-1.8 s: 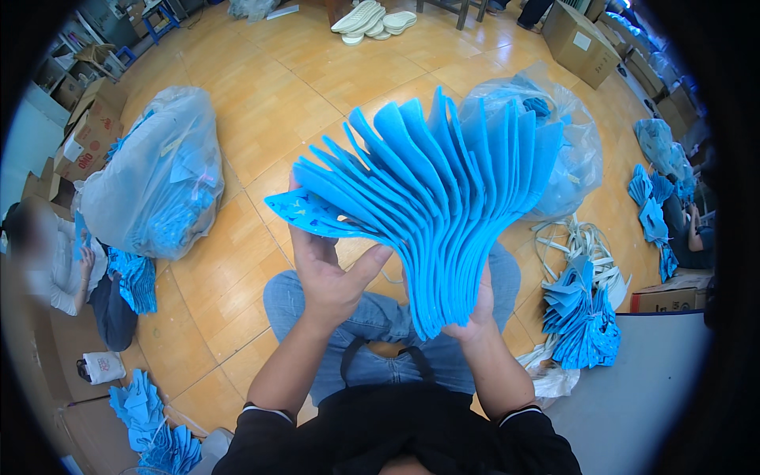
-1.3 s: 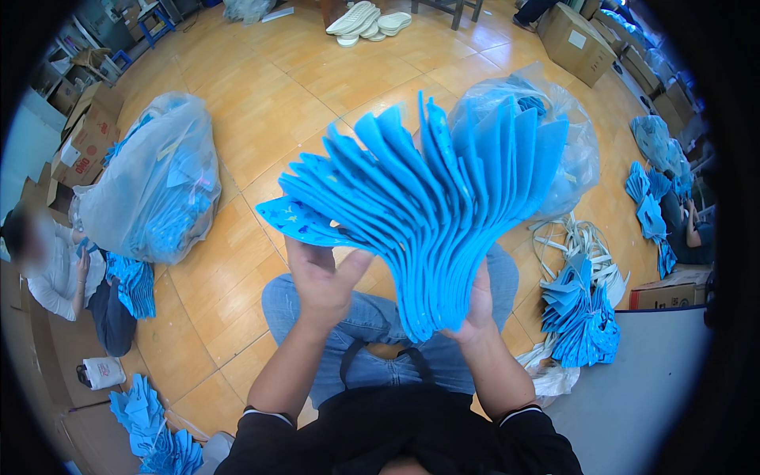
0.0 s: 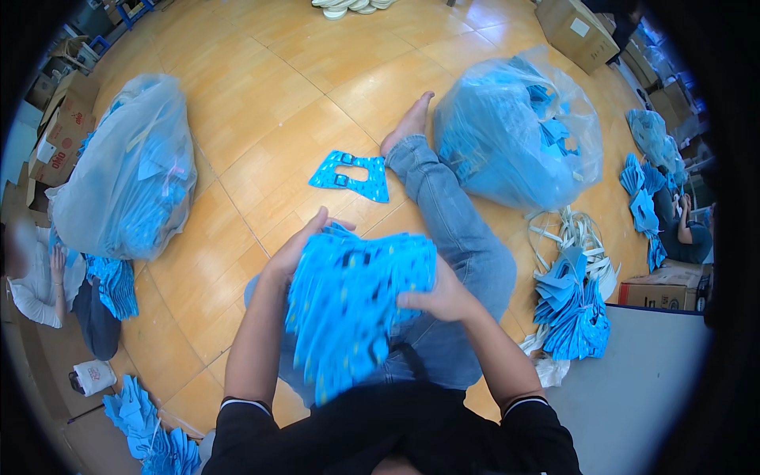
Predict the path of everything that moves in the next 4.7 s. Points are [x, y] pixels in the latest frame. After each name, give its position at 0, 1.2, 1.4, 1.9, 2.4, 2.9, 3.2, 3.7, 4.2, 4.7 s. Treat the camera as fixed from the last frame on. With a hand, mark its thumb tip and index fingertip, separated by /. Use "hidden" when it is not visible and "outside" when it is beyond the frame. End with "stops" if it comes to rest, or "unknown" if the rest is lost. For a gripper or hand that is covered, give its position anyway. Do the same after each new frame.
stack of blue patterned sandal uppers: [354, 303] [384, 262] [394, 257] [403, 269] stops
blue patterned sandal upper with buckles: hidden [398, 262] [413, 262] [406, 233] [419, 266] [439, 286] [445, 277] [417, 252] [428, 234] [453, 199]
left hand: [313, 201]/[349, 219] [378, 269]/[362, 235] [375, 258]/[360, 235] [374, 256]/[383, 240] [415, 270]/[422, 256] [424, 279]/[439, 263] [436, 278]/[446, 253] [419, 273]/[429, 235] [403, 276]/[407, 237] [378, 242]/[359, 191]
right hand: [397, 301]/[397, 248] [428, 260]/[442, 225] [453, 252]/[447, 231] [402, 277]/[437, 213] [427, 267]/[448, 222] [473, 257]/[445, 241] [465, 252]/[456, 222] [450, 269]/[449, 230] [483, 259]/[474, 224] [508, 237]/[507, 209]

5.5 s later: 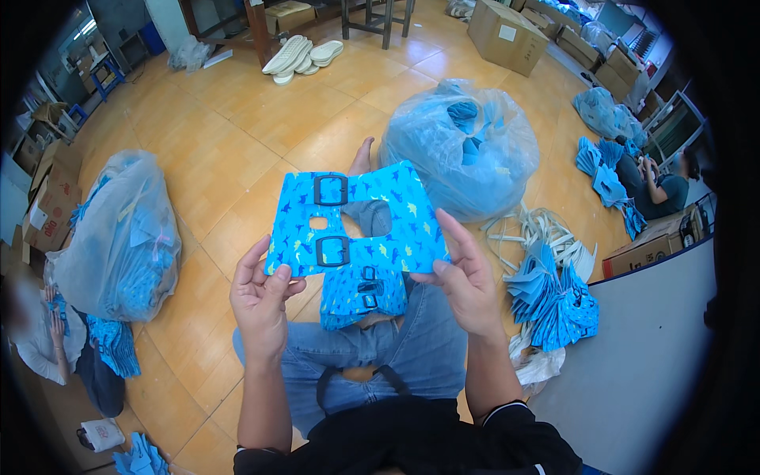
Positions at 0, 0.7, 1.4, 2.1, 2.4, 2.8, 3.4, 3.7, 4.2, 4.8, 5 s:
blue patterned sandal upper with buckles: [354, 222] [357, 218] [358, 219] [361, 221] [362, 218] [361, 217] [351, 256] [362, 276] [357, 275] [357, 271] [361, 281]
left hand: [284, 267]/[268, 236] [290, 275]/[267, 235] [293, 277]/[269, 240] [300, 285]/[281, 257] [303, 284]/[285, 258] [301, 284]/[284, 263] [299, 280]/[292, 262] [308, 290]/[307, 277] [303, 288]/[302, 276] [308, 292]/[307, 281] [320, 300]/[323, 292]
right hand: [436, 264]/[437, 210] [441, 261]/[442, 212] [439, 257]/[444, 213] [438, 253]/[444, 217] [440, 249]/[446, 216] [440, 249]/[446, 217] [424, 268]/[426, 249] [413, 277]/[410, 265] [412, 278]/[408, 266] [409, 279]/[413, 246] [384, 299]/[386, 268]

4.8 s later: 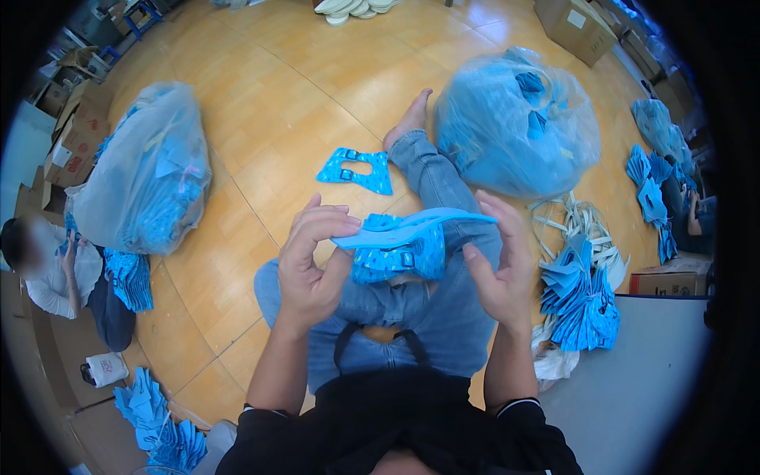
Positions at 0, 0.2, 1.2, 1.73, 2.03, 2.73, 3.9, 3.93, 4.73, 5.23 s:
blue patterned sandal upper with buckles: [411, 228] [416, 240] [416, 243] [411, 248] [413, 250] [411, 228] [421, 301] stops
left hand: [352, 243]/[354, 231] [365, 254]/[371, 245] [396, 274]/[393, 266] [394, 271]/[388, 262] [393, 266]/[385, 259] [378, 254]/[365, 240] [370, 261]/[366, 239] [371, 264]/[369, 240] [401, 286]/[409, 274] [403, 281]/[411, 267]
right hand: [464, 247]/[476, 212] [437, 265]/[449, 231] [422, 275]/[418, 269] [418, 272]/[418, 267] [421, 269]/[432, 254] [469, 248]/[486, 242] [464, 333]/[426, 279] [479, 343]/[420, 283] [419, 278]/[418, 293] [413, 278]/[421, 282]

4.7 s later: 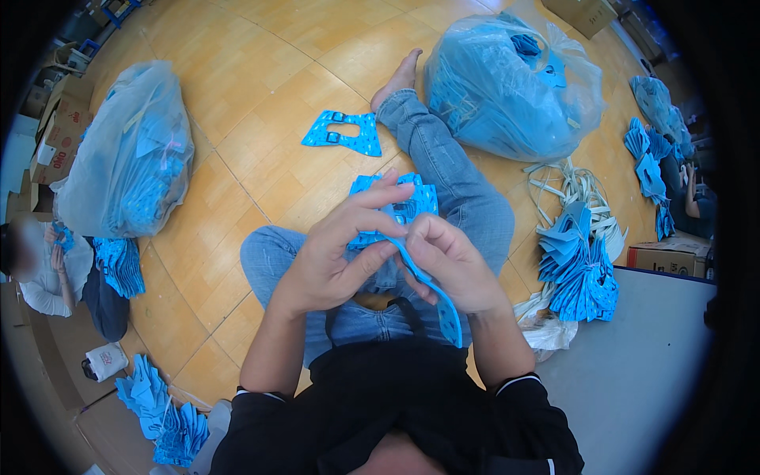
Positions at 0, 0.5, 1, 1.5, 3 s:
blue patterned sandal upper with buckles: [416, 268] [417, 264] [412, 242] [401, 223] [382, 190]
left hand: [391, 249]/[400, 236] [394, 244]/[402, 229] [396, 230]/[392, 194] [385, 244]/[383, 218] [389, 231]/[385, 213]
right hand: [411, 241]/[410, 257] [404, 240]/[413, 245] [416, 230]/[419, 239] [399, 240]/[401, 236] [403, 221]/[405, 220]

